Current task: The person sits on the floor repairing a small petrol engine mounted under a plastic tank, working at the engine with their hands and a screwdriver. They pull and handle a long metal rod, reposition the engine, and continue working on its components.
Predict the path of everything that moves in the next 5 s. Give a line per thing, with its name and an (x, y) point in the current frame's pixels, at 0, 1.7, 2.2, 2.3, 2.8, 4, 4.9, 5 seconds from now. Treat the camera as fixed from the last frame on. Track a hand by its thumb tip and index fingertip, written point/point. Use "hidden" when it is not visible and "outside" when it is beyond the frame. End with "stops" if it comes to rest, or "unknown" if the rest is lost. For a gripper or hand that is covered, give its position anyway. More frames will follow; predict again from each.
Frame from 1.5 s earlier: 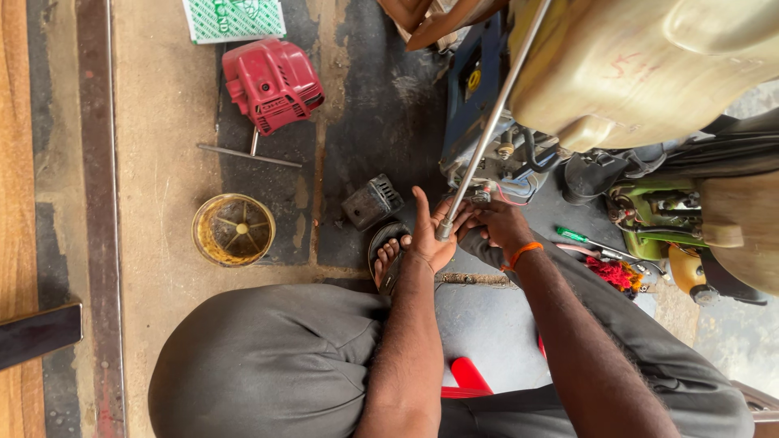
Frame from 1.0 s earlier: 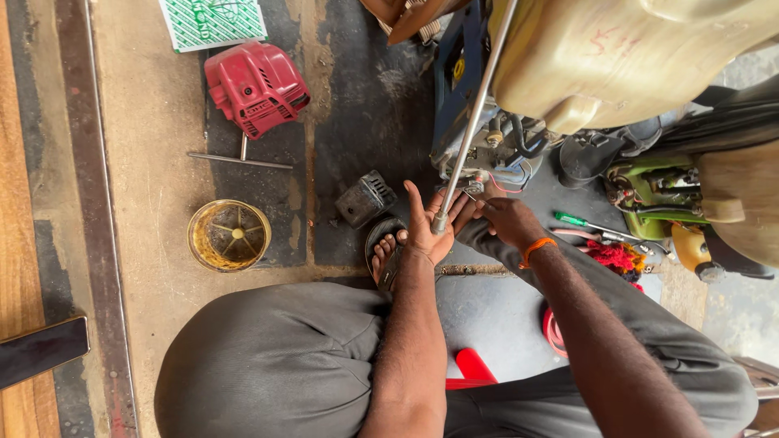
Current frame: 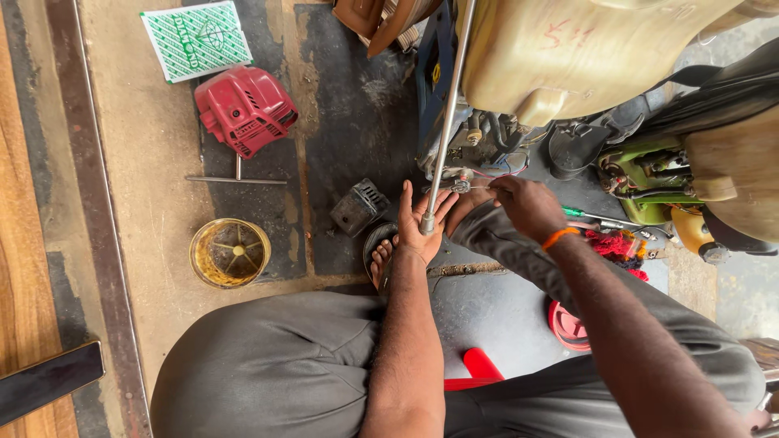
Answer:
petrol sprayer with cream plastic tank: (562, 61) (558, 50) (538, 46) (524, 55) (517, 50) (500, 34) stops
thin black throttle cable: (536, 197) (527, 253) (527, 253) (527, 253) (440, 215) (467, 247) (500, 158) (510, 190)
left hand: (401, 186)/(446, 186) outside (527, 49)/outside (509, 60)/outside (491, 71)/outside (410, 180)/(410, 184) (368, 146)/(349, 124) (381, 148)/(375, 156)
right hand: (496, 191)/(493, 185) (710, 338)/(716, 267) (480, 215)/(492, 206) (472, 221)/(483, 211) (455, 224)/(455, 220) (459, 221)/(464, 227) (469, 226)/(467, 226) (469, 225)/(466, 224)

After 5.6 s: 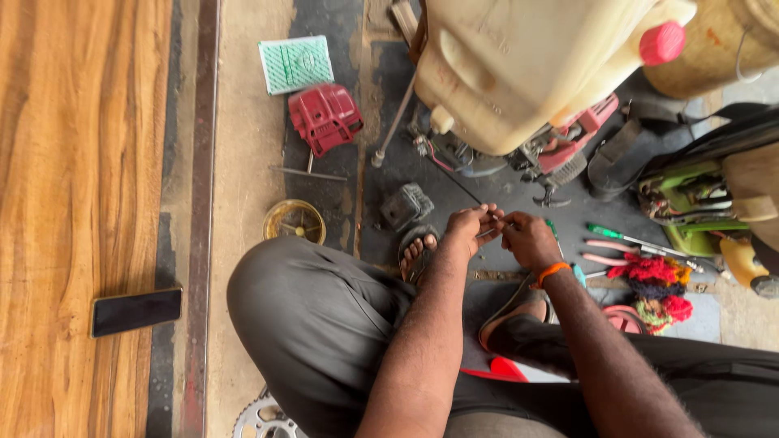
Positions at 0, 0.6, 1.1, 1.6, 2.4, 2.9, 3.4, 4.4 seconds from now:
thin black throttle cable: (460, 185) (462, 151) (486, 95) (517, 112) (576, 144) (572, 141) hidden hidden
left hand: (486, 203)/(497, 205) (447, 164)/(452, 160) (449, 137)/(449, 136) (451, 150)/(440, 147) (485, 154)/(490, 158) (485, 152)/(478, 145) (468, 143)/(467, 142) (454, 156)/(444, 152)
right hand: (499, 224)/(500, 227) (510, 203)/(509, 205) (474, 173)/(475, 168) (465, 156)/(470, 148) (509, 156)/(500, 166) (498, 179)/(505, 177) (627, 246)/(647, 212) (597, 275)/(606, 227)

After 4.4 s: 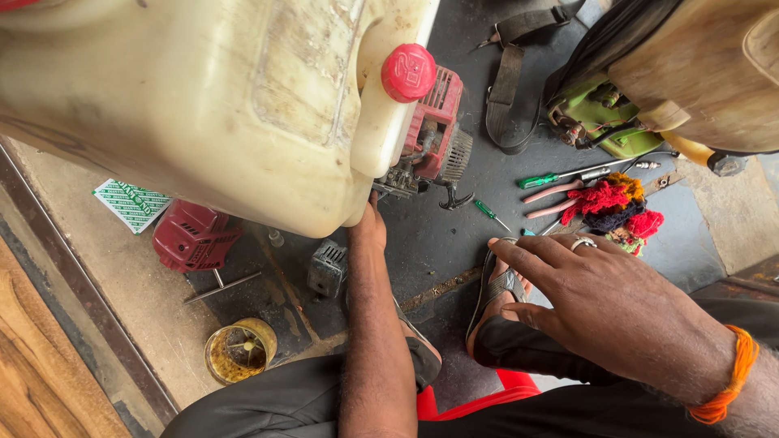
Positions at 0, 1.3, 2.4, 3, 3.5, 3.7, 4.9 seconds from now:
thin black throttle cable: hidden hidden hidden hidden (385, 190) (384, 189) (414, 191)
left hand: (348, 183)/(342, 176) (368, 171)/(359, 170) (379, 152)/(372, 153) (392, 178)/(389, 175) (394, 185)/(399, 179) (398, 181)/(398, 175) (416, 175)/(426, 178)
right hand: (506, 315)/(499, 240) (502, 299)/(492, 226) (488, 253)/(493, 221) (432, 281)/(425, 269) (430, 216)/(432, 209) (428, 210)/(427, 199) (425, 196)/(430, 186)

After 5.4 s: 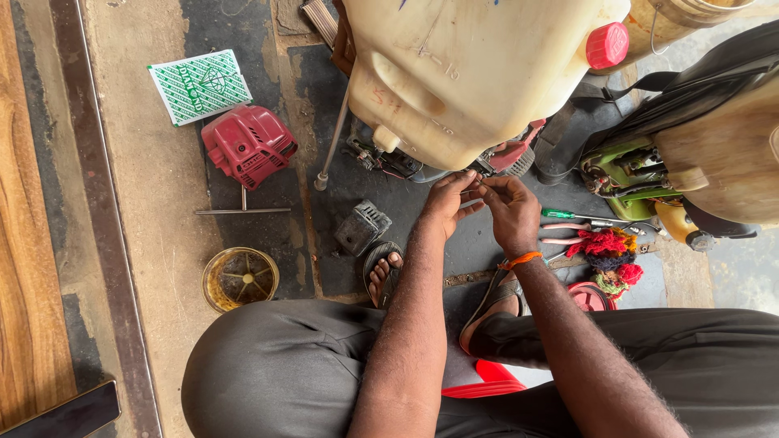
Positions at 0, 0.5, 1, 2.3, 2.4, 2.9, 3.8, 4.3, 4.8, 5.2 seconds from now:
left hand: (472, 172)/(477, 177) (472, 171)/(475, 174) (471, 169)/(472, 170) (472, 168)/(468, 168) (472, 169)/(468, 170) (466, 170)/(466, 172) (450, 163)/(459, 166) (437, 170)/(449, 168) (428, 153)/(434, 152) (408, 147)/(409, 144)
right hand: (483, 189)/(486, 184) (477, 189)/(480, 183) (475, 189)/(478, 182) (483, 183)/(490, 178) (482, 182)/(492, 176) (474, 173)/(481, 184) (460, 173)/(457, 180) (455, 186)/(452, 196) (502, 190)/(502, 188) (671, 215)/(675, 190)

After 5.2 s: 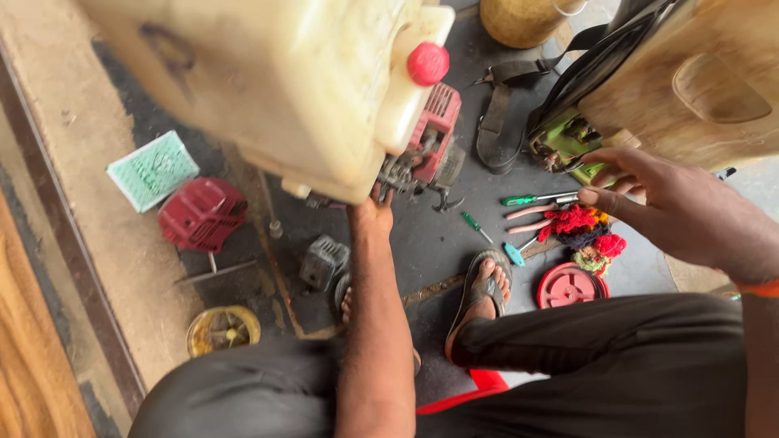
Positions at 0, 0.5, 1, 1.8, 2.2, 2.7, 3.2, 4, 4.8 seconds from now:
right hand: (576, 197)/(588, 164) (572, 217)/(577, 168) (571, 232)/(569, 177) (572, 233)/(568, 179) (571, 238)/(564, 182) (571, 241)/(563, 181) (559, 245)/(546, 179) (578, 251)/(568, 186) (569, 250)/(569, 187)

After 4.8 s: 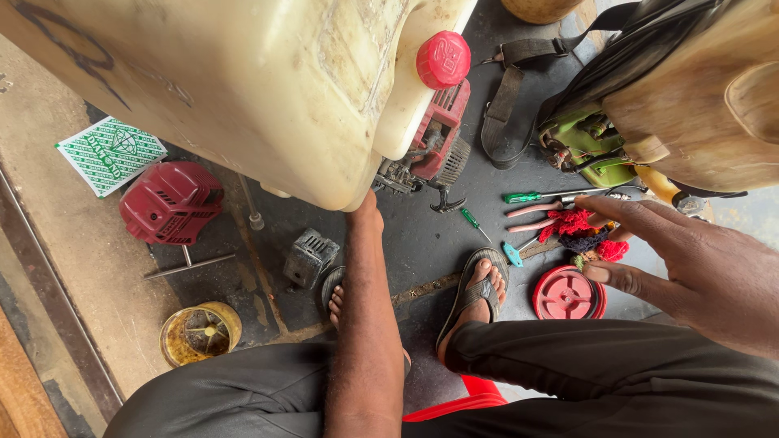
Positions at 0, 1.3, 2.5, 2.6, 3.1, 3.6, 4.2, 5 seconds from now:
petrol sprayer with cream plastic tank: (262, 91) (262, 91) (262, 91) (262, 91) (301, 129) (298, 137) (279, 142) (252, 179)
left hand: (355, 163)/(341, 160) (363, 162)/(349, 159) (370, 161)/(356, 155) (369, 162)/(355, 154) (380, 162)/(362, 152) (337, 161)/(325, 158) (348, 144)/(344, 137) (360, 197)/(334, 177)
right hand: (584, 274)/(587, 198) (588, 269)/(584, 196) (428, 203)/(397, 163) (409, 189)/(393, 163) (400, 192)/(411, 170) (367, 212)/(365, 161) (371, 211)/(375, 158) (383, 214)/(383, 169)

